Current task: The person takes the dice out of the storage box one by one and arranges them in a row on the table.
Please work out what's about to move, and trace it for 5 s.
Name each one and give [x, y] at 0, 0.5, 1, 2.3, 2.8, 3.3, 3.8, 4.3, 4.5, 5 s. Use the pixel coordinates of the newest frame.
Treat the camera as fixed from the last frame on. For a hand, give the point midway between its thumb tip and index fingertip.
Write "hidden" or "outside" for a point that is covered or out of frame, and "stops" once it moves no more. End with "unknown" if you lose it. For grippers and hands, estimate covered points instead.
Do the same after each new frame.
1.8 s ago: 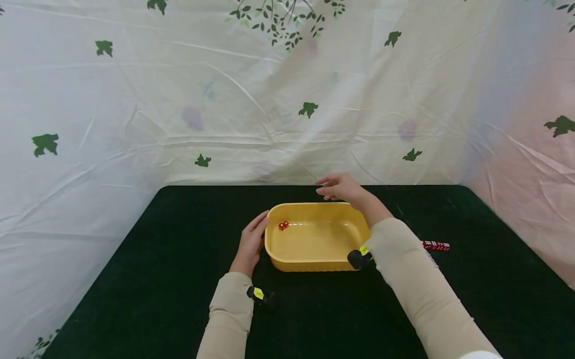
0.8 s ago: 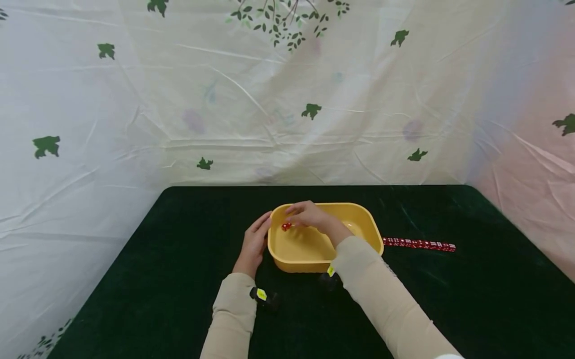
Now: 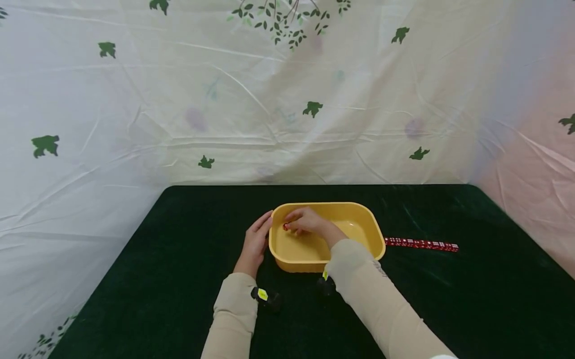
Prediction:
red die: [286, 227] [286, 229] [288, 234] [294, 216] [312, 203] [342, 191] [380, 191] [417, 201] [430, 207] [455, 227]
right hand: [286, 224] [285, 229] [288, 235] [293, 218] [311, 205] [340, 193] [378, 192] [416, 201] [429, 207] [453, 227]

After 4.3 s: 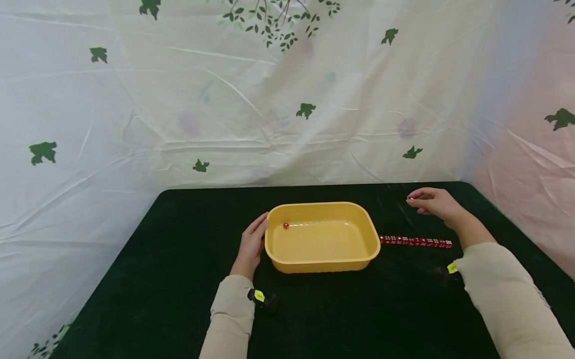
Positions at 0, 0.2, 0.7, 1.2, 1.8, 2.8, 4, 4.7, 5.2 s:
red die: [410, 199] [423, 205] [447, 224] [457, 240] [455, 243] stops
right hand: [409, 200] [422, 205] [445, 224] [453, 238] [453, 241] [451, 220] [387, 183] [340, 188] [309, 197]

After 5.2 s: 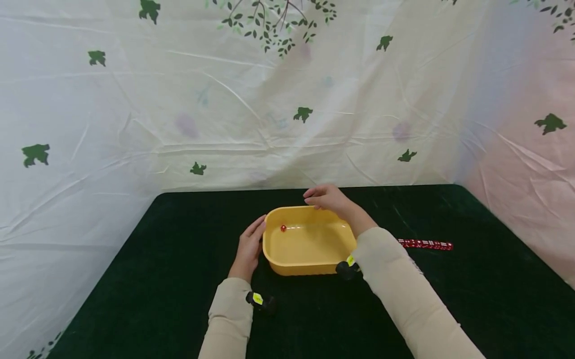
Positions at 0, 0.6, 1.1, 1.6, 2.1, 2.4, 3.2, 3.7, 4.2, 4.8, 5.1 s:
red die: [283, 228] [283, 228] [283, 229] [283, 230] [283, 231] [285, 232] [284, 231] [292, 219] [316, 202] [359, 194] [383, 195]
right hand: [306, 199] [283, 214] [280, 222] [281, 225] [282, 228] [283, 232] [282, 232] [291, 220] [316, 204] [358, 195] [382, 196]

